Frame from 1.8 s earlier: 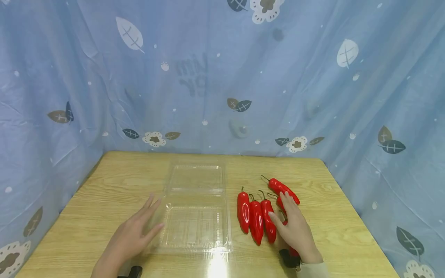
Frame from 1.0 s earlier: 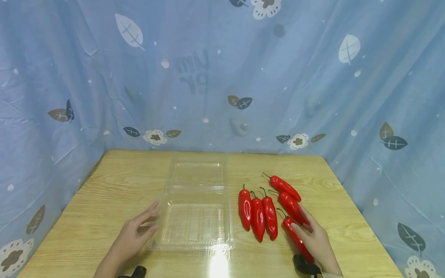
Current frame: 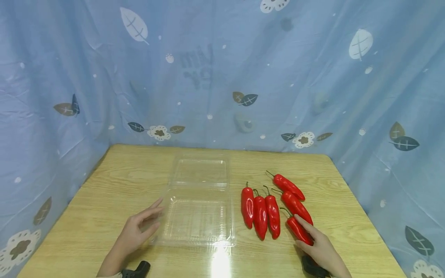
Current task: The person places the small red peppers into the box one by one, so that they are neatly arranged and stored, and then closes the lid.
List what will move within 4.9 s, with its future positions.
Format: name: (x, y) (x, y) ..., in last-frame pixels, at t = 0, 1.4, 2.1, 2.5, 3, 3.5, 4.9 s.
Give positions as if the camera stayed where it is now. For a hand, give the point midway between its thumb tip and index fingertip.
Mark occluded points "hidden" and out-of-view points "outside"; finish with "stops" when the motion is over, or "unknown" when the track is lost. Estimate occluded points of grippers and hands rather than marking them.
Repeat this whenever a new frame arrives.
red chili pepper: (300, 234) (305, 229) (300, 226) (296, 225) (292, 221) (290, 218) (249, 209)
right hand: (296, 231) (303, 222) (299, 219) (295, 218) (291, 215) (287, 212) (247, 204)

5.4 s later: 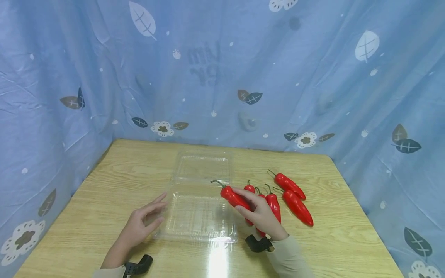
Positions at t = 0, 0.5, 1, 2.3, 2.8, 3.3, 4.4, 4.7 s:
red chili pepper: (237, 202) (223, 203) (213, 210) (204, 223) (204, 225) stops
right hand: (235, 199) (219, 202) (208, 210) (197, 225) (197, 229) (196, 229) (197, 224) (198, 218)

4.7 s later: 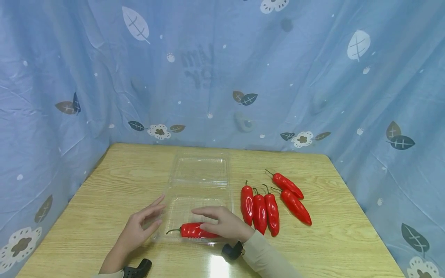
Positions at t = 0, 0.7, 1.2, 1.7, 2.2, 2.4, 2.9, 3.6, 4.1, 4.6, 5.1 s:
right hand: (196, 220) (200, 215) (220, 202) (250, 197) (289, 198) (298, 198) (302, 201) (299, 204) stops

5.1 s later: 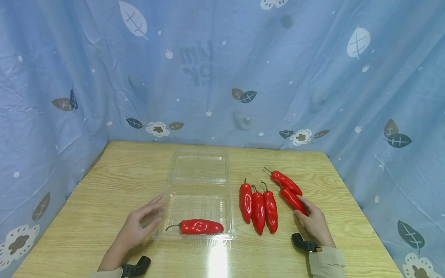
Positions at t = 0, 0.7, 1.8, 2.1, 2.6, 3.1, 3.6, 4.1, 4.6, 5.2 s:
red chili pepper: (294, 202) (294, 201) (293, 199) (290, 197) (286, 197) (279, 196) (272, 197) (263, 198) (246, 197) (230, 195)
right hand: (299, 204) (298, 203) (299, 199) (296, 199) (290, 200) (284, 200) (278, 199) (268, 200) (251, 200) (235, 199)

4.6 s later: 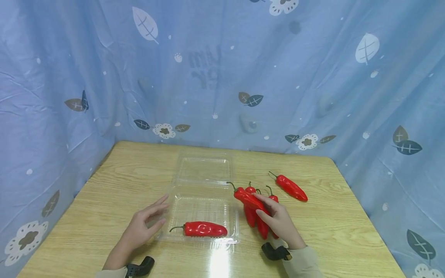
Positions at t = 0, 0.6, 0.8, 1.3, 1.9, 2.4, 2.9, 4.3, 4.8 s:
red chili pepper: (251, 201) (235, 198) (230, 199) (220, 199) (211, 202) (207, 204) (207, 208) (206, 216) (207, 217)
right hand: (256, 204) (239, 202) (235, 201) (224, 201) (213, 204) (209, 206) (208, 209) (206, 216) (206, 216)

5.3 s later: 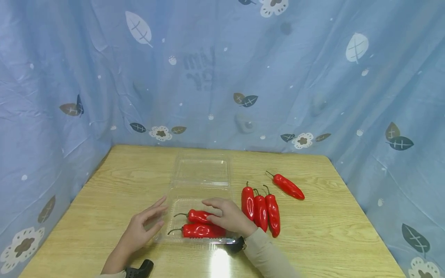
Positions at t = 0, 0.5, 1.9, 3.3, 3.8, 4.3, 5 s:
right hand: (204, 211) (207, 207) (289, 174) (291, 184) (291, 185) (294, 185) (296, 183)

